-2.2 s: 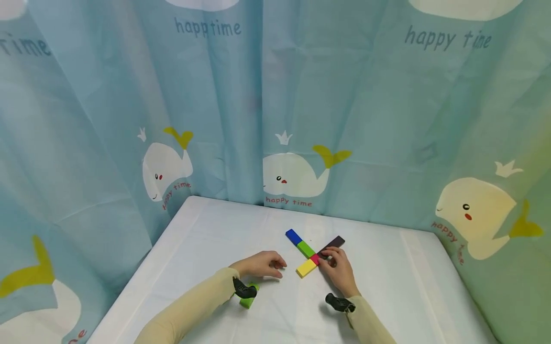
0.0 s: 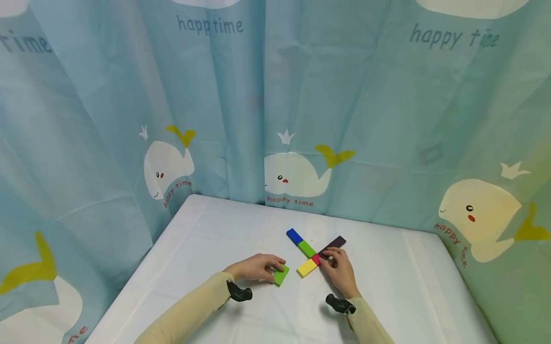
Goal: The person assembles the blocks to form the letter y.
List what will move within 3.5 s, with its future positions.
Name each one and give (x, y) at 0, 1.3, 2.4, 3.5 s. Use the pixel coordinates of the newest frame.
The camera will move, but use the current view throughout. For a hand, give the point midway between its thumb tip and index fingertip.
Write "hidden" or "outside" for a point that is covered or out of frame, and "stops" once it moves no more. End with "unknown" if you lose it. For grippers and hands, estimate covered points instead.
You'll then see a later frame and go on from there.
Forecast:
green block: (281, 275) (290, 279) stops
left hand: (291, 277) (298, 280) stops

